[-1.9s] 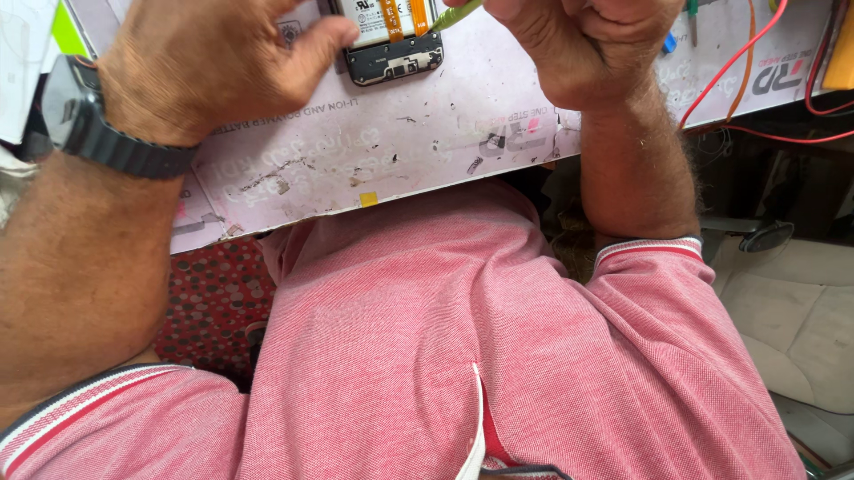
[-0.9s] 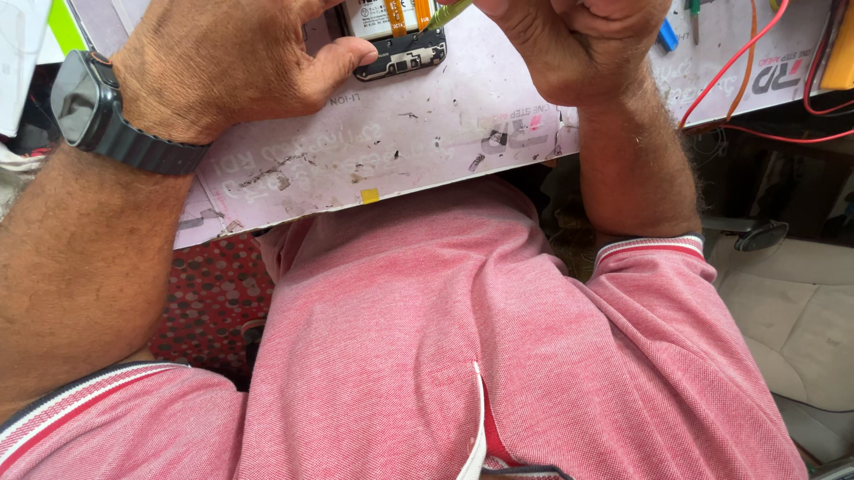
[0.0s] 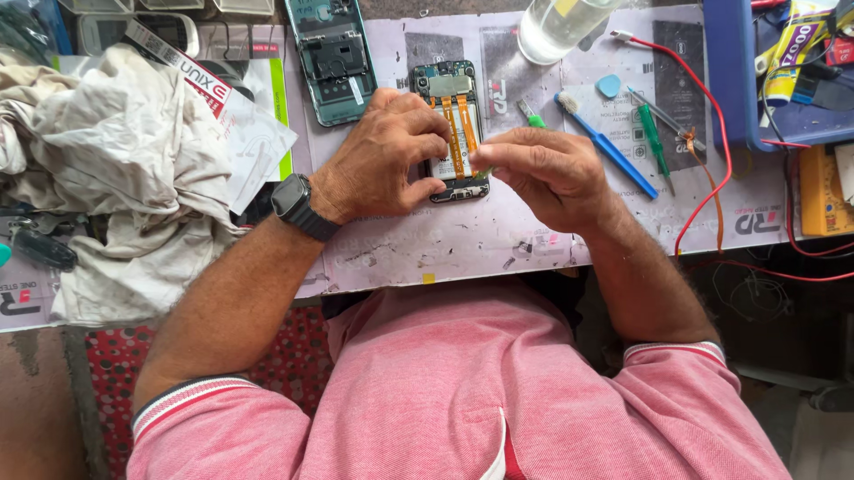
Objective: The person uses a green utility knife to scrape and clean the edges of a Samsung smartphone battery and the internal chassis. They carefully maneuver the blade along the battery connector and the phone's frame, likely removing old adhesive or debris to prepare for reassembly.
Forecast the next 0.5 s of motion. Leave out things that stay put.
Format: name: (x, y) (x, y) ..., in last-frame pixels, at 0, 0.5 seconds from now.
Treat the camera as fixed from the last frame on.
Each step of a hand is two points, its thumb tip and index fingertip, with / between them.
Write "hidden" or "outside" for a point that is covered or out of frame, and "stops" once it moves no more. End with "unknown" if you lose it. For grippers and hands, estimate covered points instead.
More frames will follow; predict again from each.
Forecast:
yellow-green tweezers: (483, 171) (483, 189)
left hand: (441, 193)/(447, 162) (431, 199)/(431, 170)
right hand: (488, 177)/(482, 163) (499, 190)/(491, 181)

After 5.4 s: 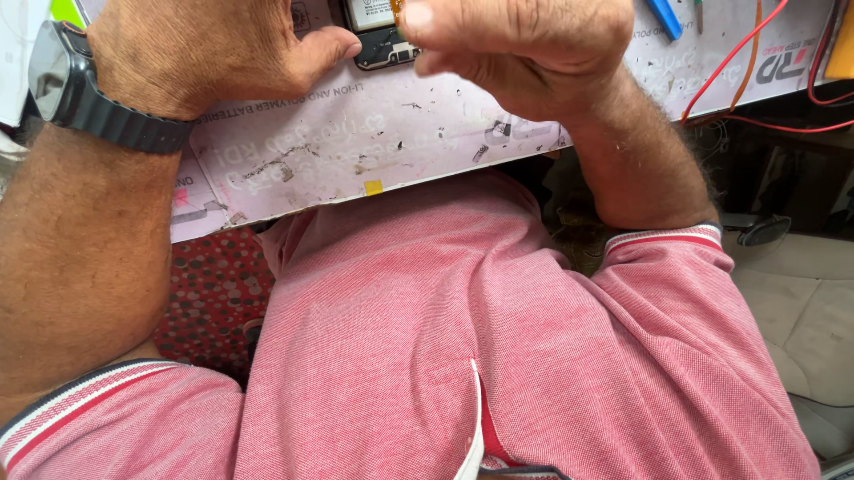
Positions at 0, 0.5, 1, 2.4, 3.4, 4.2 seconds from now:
right hand: (430, 54)/(424, 20) (440, 41)/(434, 16) (438, 13)/outside (418, 41)/outside (424, 28)/outside (428, 8)/outside

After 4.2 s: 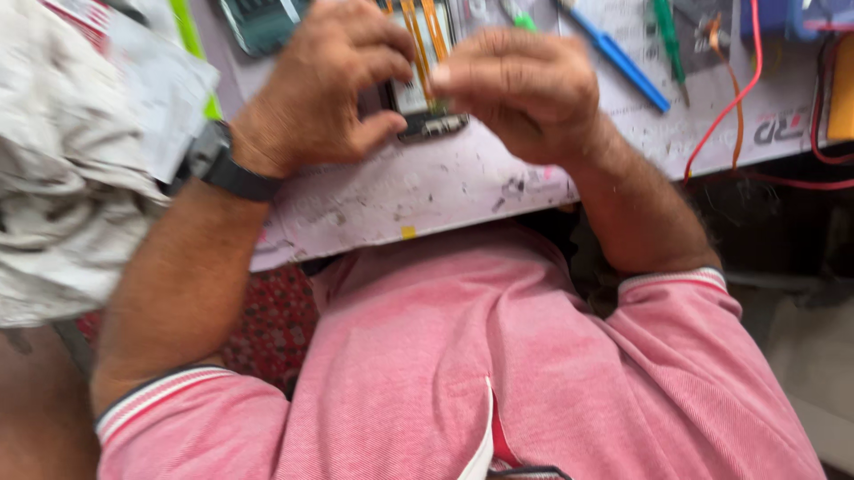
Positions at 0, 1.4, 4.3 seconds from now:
right hand: (451, 97)/(442, 80) (470, 105)/(466, 91) unknown

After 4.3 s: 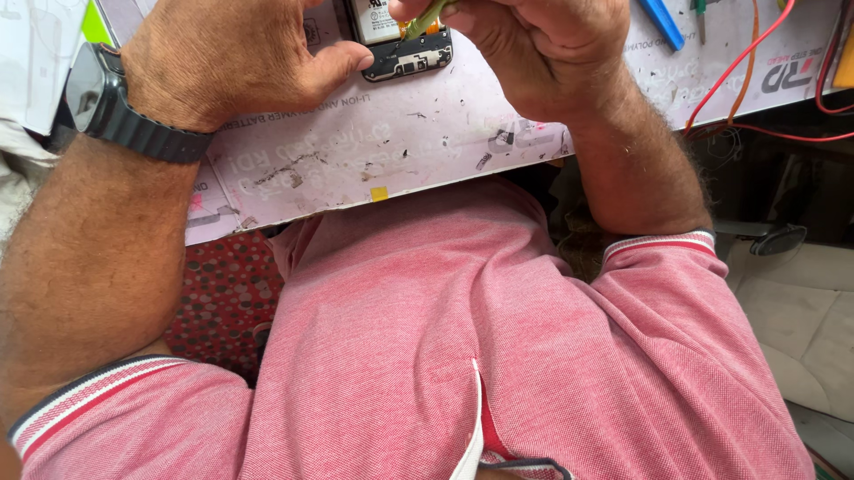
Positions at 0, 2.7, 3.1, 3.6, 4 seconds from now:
green utility knife: hidden hidden (491, 75) (464, 77) (461, 92)
left hand: (353, 63)/(325, 8) (351, 45)/(336, 1) (376, 32)/(368, 10) (408, 29)/outside (389, 21)/(405, 17)

